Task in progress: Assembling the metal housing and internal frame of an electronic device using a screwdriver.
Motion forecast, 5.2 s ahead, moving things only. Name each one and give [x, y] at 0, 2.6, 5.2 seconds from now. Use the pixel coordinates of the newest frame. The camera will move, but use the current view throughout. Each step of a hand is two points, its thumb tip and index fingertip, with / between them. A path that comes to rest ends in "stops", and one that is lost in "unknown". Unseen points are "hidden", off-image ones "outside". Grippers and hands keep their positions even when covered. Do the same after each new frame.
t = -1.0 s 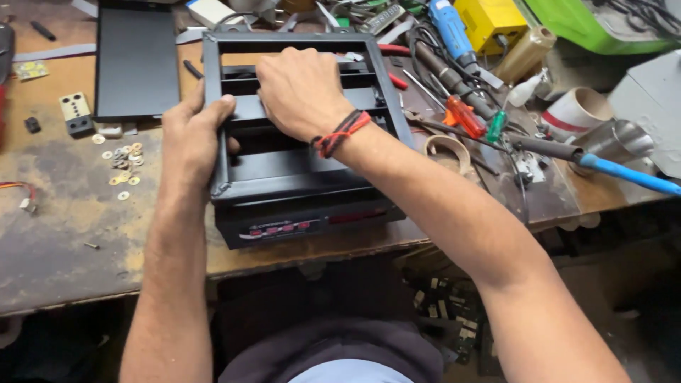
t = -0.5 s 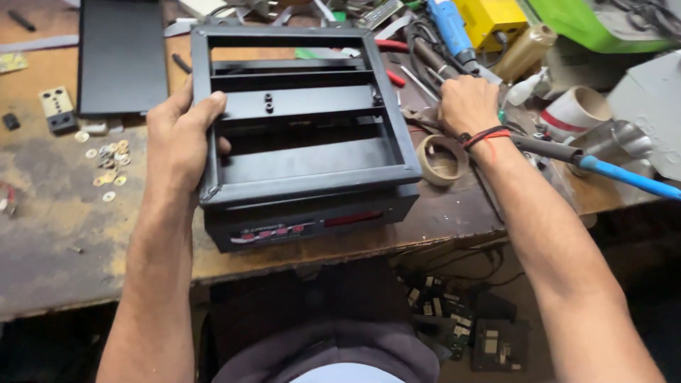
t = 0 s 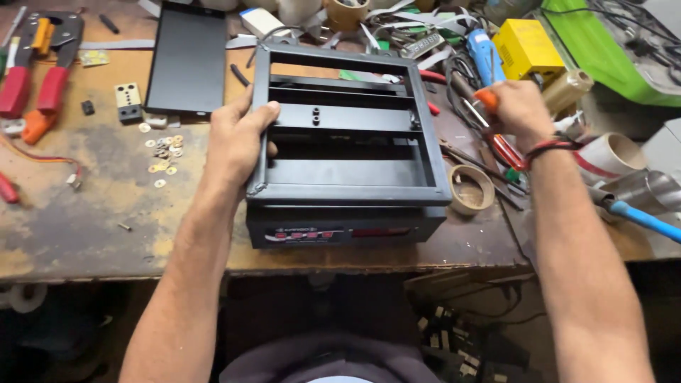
orange T-handle screwdriver: [486, 100] [325, 51] hidden
left hand: [273, 106]/[277, 91] [273, 107]/[276, 84] [269, 113]/[263, 85]
right hand: [493, 86]/[476, 96] [327, 20]/[328, 27] unknown

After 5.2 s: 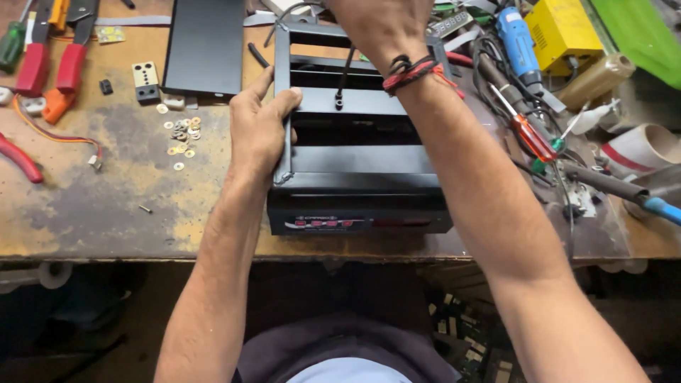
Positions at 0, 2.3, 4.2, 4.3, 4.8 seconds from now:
black metal scale housing with frame: [360, 130] [377, 128] [377, 131] [379, 127] [379, 122]
orange T-handle screwdriver: hidden [404, 51] [366, 58] [374, 41] [369, 37]
left hand: [296, 92]/[290, 64] [342, 151]/[313, 96] [319, 115]/[317, 78] [324, 168]/[299, 111] [346, 200]/[284, 121]

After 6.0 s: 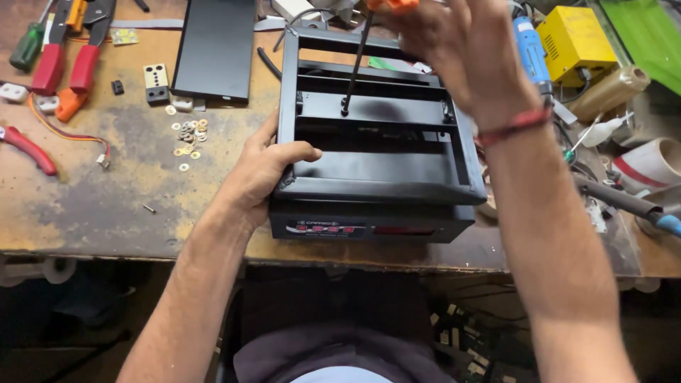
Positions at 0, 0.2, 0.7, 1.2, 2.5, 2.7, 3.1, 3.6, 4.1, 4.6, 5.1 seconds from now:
black metal scale housing with frame: [375, 135] [371, 137] [382, 130] [388, 139] [375, 133] [375, 131] [376, 131] [377, 132] [377, 131] stops
orange T-handle screwdriver: [364, 40] [405, 66] [497, 122] [510, 143] hidden hidden hidden hidden hidden hidden [451, 53]
left hand: [313, 157]/[298, 107] [303, 165]/[297, 108] [299, 179]/[296, 108] [305, 189]/[295, 110] [278, 183]/[288, 134] [280, 180]/[283, 140] [293, 159]/[303, 144] [296, 164]/[313, 157] [289, 161]/[308, 180] [294, 162]/[309, 183] [292, 158]/[271, 123]

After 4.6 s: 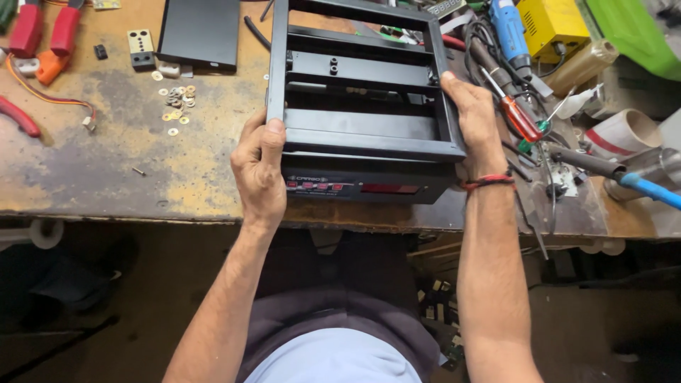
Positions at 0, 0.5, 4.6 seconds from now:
orange T-handle screwdriver: hidden [432, 18] [465, 75]
left hand: [278, 128]/[294, 153] [275, 122]/[255, 91] [254, 95]/[228, 83]
right hand: [449, 78]/[435, 89] outside [441, 12]/[481, 32]

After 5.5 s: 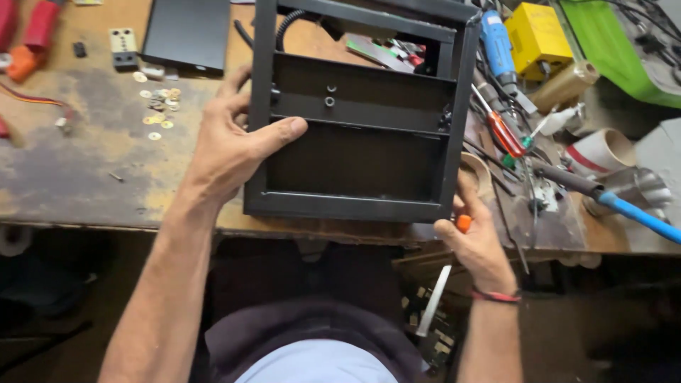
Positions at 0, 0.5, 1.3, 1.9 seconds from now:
black metal scale housing with frame: [360, 111] [382, 114] stops
orange T-handle screwdriver: [449, 261] [435, 272] [421, 267] [432, 270]
left hand: [299, 126]/[296, 109] [300, 138]/[311, 121] [284, 137]/[288, 139] [283, 132]/[293, 130]
right hand: [435, 223]/[451, 168] [469, 230]/[450, 183] [449, 241]/[445, 202] [465, 231]/[451, 191]

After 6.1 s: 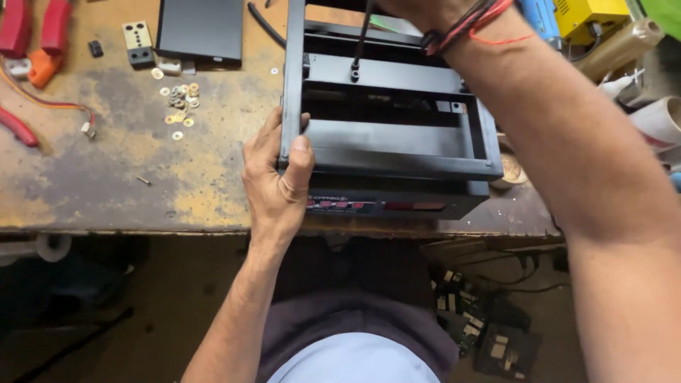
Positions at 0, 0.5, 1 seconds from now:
black metal scale housing with frame: [385, 110] [378, 111] [369, 109]

